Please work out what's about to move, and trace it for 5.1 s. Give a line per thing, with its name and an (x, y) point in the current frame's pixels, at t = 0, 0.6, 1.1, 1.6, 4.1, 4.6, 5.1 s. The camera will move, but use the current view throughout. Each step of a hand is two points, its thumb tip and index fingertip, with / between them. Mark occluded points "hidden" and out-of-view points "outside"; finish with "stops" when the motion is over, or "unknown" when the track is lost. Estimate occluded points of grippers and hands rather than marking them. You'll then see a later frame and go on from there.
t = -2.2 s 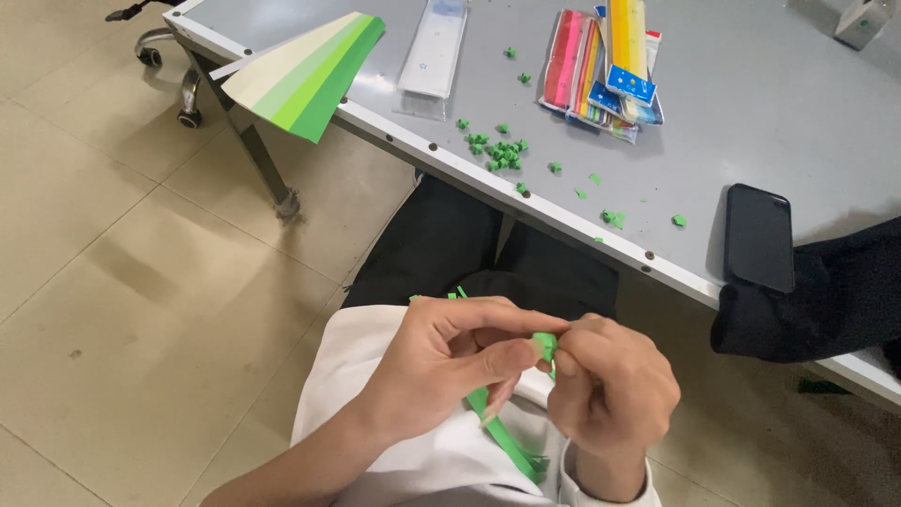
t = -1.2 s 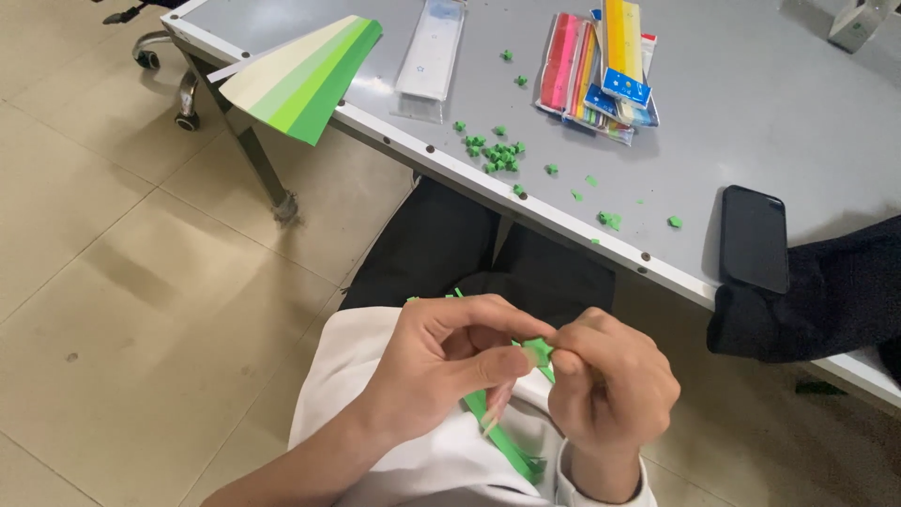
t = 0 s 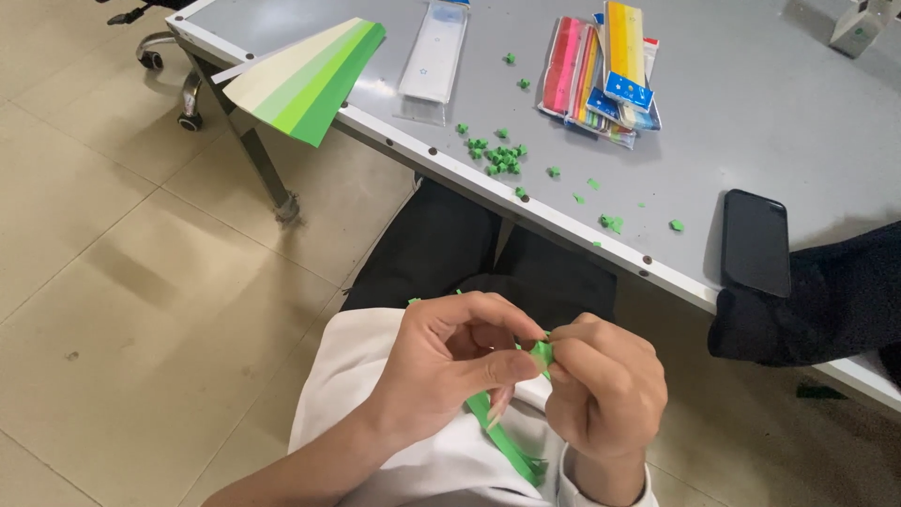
green paper strip: hidden hidden hidden hidden (551, 289) (552, 284) (538, 269)
left hand: (537, 366)/(536, 342) (528, 361)/(541, 345) (547, 386)/(547, 358) (543, 385)/(537, 350) (511, 278)/(514, 302) (507, 274)/(521, 274) (504, 270)/(517, 243)
right hand: (559, 357)/(560, 354) (572, 369)/(568, 351) (575, 366)/(569, 367) (565, 375)/(566, 349) unknown

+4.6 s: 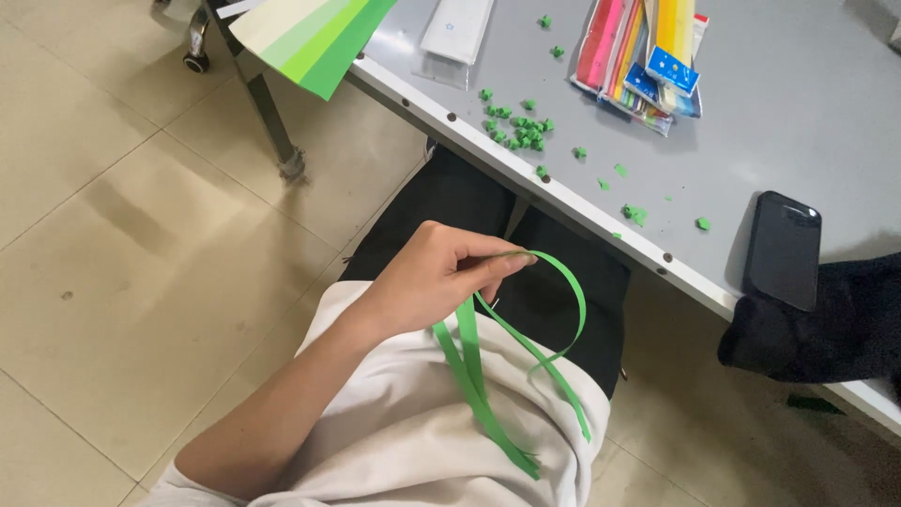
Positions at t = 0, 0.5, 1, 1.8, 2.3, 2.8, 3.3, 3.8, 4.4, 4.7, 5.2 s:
green paper strip: (570, 277) (559, 261) (535, 270) (516, 297) (536, 322) (553, 286) (542, 248) (551, 274) (540, 285) (534, 288) (531, 296)
left hand: (522, 262)/(536, 263) (521, 258)/(538, 229) (519, 294)/(539, 246) (491, 272)/(507, 275) (521, 320)/(526, 322) (559, 292)/(554, 260) (536, 258)/(541, 234) (539, 288)/(551, 253) (530, 283)/(544, 252) (534, 287)/(547, 268) (531, 295)/(541, 279)

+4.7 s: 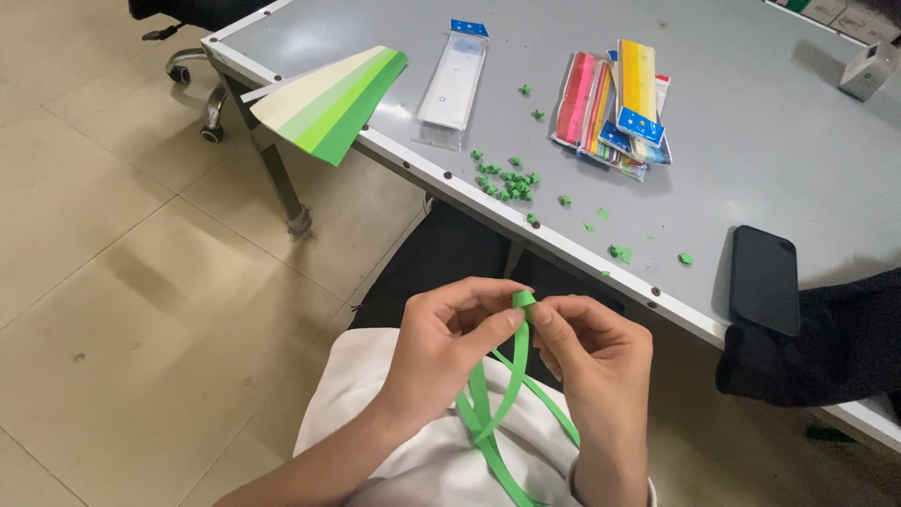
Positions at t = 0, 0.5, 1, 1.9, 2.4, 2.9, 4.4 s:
green paper strip: (522, 315) (520, 322) (540, 335) (523, 341) (559, 350) (539, 326) (524, 339)
left hand: (521, 314)/(532, 297) (519, 321)/(527, 307) (529, 352)/(546, 305) (515, 327)/(520, 336) (545, 348)/(547, 366) (532, 336)/(526, 340) (527, 338)/(530, 334)
right hand: (535, 307)/(529, 317) (535, 326)/(523, 321) (546, 319)/(534, 321) (531, 328)/(531, 323) (566, 346)/(557, 328) (562, 328)/(555, 339) (554, 346)/(545, 351)

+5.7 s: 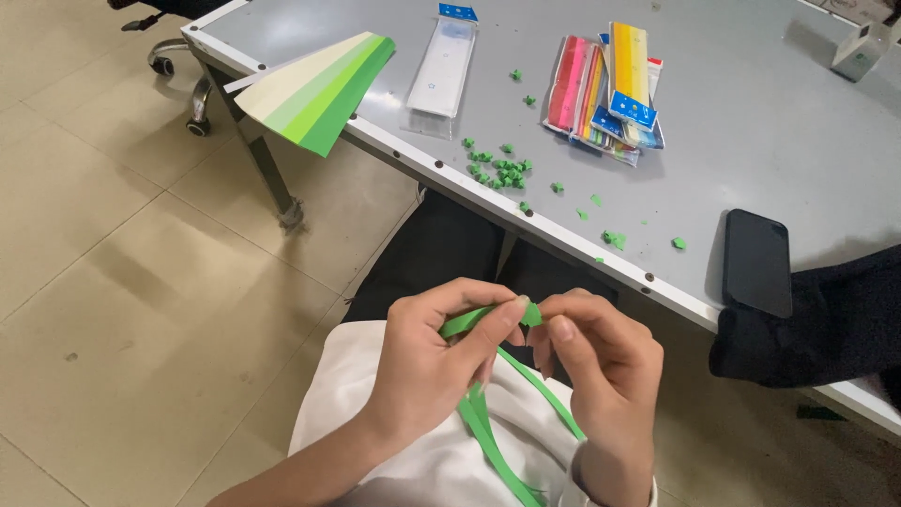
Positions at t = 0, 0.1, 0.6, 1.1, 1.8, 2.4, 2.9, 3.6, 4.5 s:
green paper strip: (512, 314) (512, 315) (507, 322) (510, 324) (504, 327) (508, 324) (533, 335) (539, 315) (536, 332)
left hand: (517, 307)/(521, 317) (520, 308)/(523, 314) (523, 315)/(530, 324) (523, 314)/(525, 321) (529, 321)/(526, 318) (527, 322)/(522, 328) (529, 336)/(548, 314) (527, 317)/(537, 303) (535, 335)/(541, 316)
right hand: (558, 321)/(536, 318) (552, 325)/(530, 332) (544, 328)/(532, 328) (544, 331)/(531, 344) (547, 326)/(541, 344) (542, 332)/(535, 330) (569, 339)/(528, 331) (555, 320)/(537, 309) (546, 319)/(531, 325)

